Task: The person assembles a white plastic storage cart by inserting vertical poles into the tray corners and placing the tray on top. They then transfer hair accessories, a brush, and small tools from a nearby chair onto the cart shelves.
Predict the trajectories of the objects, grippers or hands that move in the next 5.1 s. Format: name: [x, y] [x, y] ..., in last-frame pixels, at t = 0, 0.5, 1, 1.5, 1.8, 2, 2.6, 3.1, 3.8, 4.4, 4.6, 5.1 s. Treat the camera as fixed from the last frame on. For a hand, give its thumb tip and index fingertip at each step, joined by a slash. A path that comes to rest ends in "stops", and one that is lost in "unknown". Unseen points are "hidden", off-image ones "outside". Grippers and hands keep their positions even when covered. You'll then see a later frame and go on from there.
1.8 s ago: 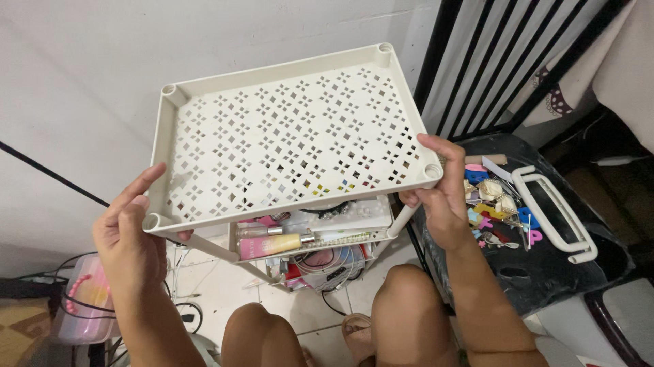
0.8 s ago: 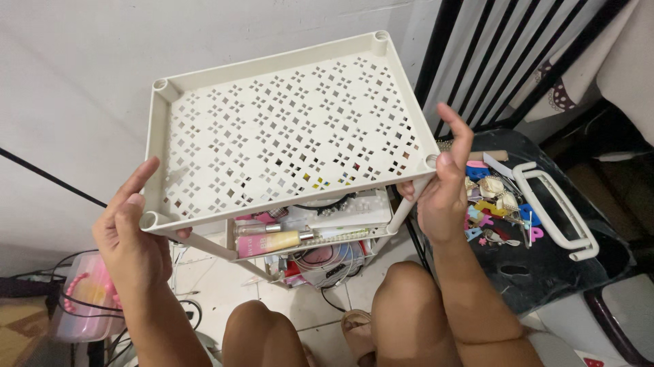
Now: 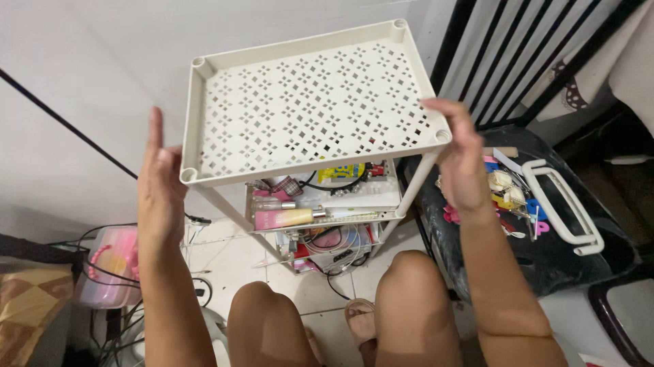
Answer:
white perforated plastic tray: [310, 105] [319, 106] [319, 109] [318, 108] [321, 109] [320, 109] [318, 107] [320, 103] [330, 111] [325, 113] stops
left hand: [162, 152]/[164, 120] [194, 69]/[221, 76] [195, 70]/[225, 83] [195, 70]/[219, 82] [199, 75]/[225, 83] [200, 73]/[227, 79] [196, 67]/[215, 68] [190, 72]/[215, 67] [191, 73]/[218, 76] [189, 73]/[222, 74] [186, 72]/[220, 73] [194, 69]/[215, 65]
right hand: [469, 123]/[437, 106] [414, 23]/[388, 39] [405, 28]/[395, 39] [405, 30]/[393, 31] [408, 29]/[399, 27] [409, 31]/[401, 17] [410, 29]/[395, 33] [411, 26]/[399, 32] [252, 44]/[270, 17] [216, 64]/[217, 61] [216, 68]/[218, 65] [215, 72]/[214, 62]

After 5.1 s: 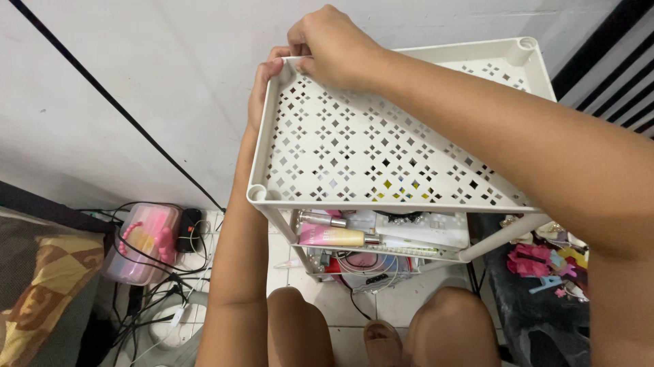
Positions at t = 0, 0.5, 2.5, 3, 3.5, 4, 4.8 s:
white perforated plastic tray: [407, 133] [403, 129] [403, 129] [398, 127] [400, 119] [408, 124] [398, 113]
white plastic storage cart: [381, 232] [387, 228] [387, 228] [387, 228] [387, 228] [387, 228] [379, 219]
left hand: [277, 60]/[297, 58] [290, 38]/[295, 17] [324, 0]/outside [271, 103]/[284, 57] [274, 95]/[288, 50] [231, 131]/[247, 113] [285, 227]/[301, 235]

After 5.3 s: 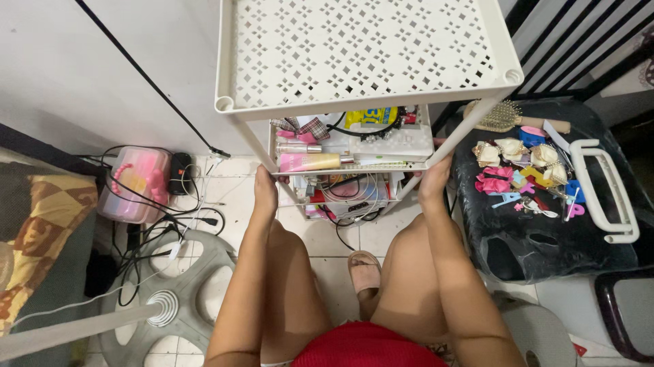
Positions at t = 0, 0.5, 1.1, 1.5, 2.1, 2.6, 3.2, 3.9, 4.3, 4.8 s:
white perforated plastic tray: [363, 37] [359, 40] [335, 46] stops
cream hair bow with dark red center: [499, 152] [499, 152] [499, 152] [499, 152] [509, 148] [539, 129] [510, 62] [432, 55] [398, 48] [398, 48]
cream hair bow with pearls: [549, 164] [549, 164] [549, 164] [549, 164] [547, 159] [586, 153] outside outside hidden hidden
left hand: [264, 165]/[280, 173] [256, 158]/[271, 157] [251, 154]/[261, 141] [323, 205]/[288, 194] [510, 157]/[513, 141] [544, 140]/[551, 116] [497, 73]/[525, 27] [457, 16]/outside [527, 304]/[526, 294] [496, 315]/[495, 308]
right hand: [446, 147]/[433, 142] [446, 150]/[440, 138] [443, 151]/[445, 137] [573, 175]/[598, 160] [545, 169]/[564, 146] [582, 161]/[605, 155] outside outside outside [442, 331]/[442, 325]

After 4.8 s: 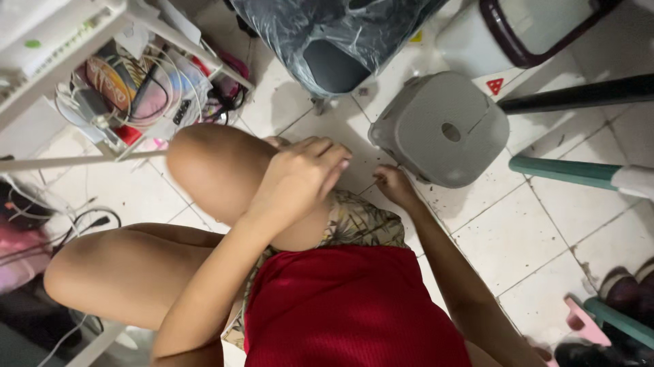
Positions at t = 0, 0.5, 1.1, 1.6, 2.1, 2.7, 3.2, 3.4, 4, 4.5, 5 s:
left hand: [342, 165]/[339, 157] [340, 164]/[337, 159] [336, 165]/[335, 156] [325, 159]/[326, 148] [310, 144]/[315, 120] [330, 19]/outside [321, 5]/outside outside outside outside unknown
right hand: [375, 180]/[373, 174] [331, 169]/[328, 158] [359, 96]/[356, 97] [350, 82]/[353, 82] [374, 116]/[382, 113] outside outside outside outside outside unknown

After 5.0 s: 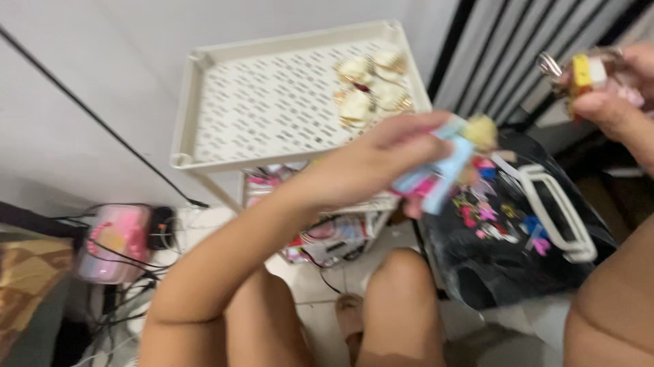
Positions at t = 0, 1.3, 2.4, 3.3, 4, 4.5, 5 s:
bunch of pink bow and colorful clips: [441, 165] [238, 126] [240, 138] [227, 135] stops
bunch of eyelash curler and yellow and purple trinkets: [588, 77] [279, 130] [290, 129] stops
wooden hairbrush: [471, 150] [471, 150] [471, 150] [471, 150] [457, 170] [464, 198] [466, 185]
small white card: hidden hidden hidden [518, 167] [505, 193] stops
left hand: [432, 142]/[451, 127] [235, 140]/[232, 115] [212, 112]/[214, 107] [480, 242]/[486, 232] [458, 257]/[466, 248] [427, 269]/[433, 261] [421, 273]/[428, 267]
right hand: [571, 100]/[568, 75] [296, 123]/[297, 113] [277, 114]/[289, 96] [531, 174]/[535, 165] [482, 168]/[482, 157] [466, 185]/[469, 172] [470, 195]/[469, 173]

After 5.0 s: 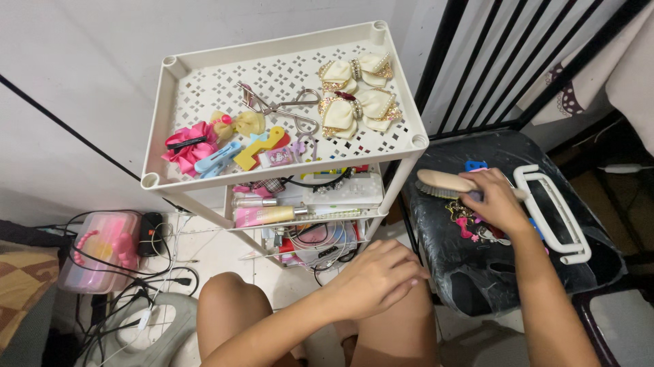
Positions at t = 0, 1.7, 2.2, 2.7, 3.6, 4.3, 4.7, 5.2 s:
wooden hairbrush: [460, 187] [260, 66] stops
small white card: [500, 196] [500, 196] [508, 202] [513, 197] [554, 225] [581, 223] [443, 219] [349, 129]
bunch of purple, pink and blue hair clips: [475, 167] [475, 167] [475, 167] [490, 176] [493, 182] [516, 213] [318, 240] [292, 119]
left hand: [414, 286]/[421, 279] [408, 278]/[424, 264] [474, 215]/[475, 197] [479, 195]/[475, 185] [487, 197]/[483, 162] [521, 226]/[519, 211] [333, 275]/[342, 229] [303, 144]/[298, 93]

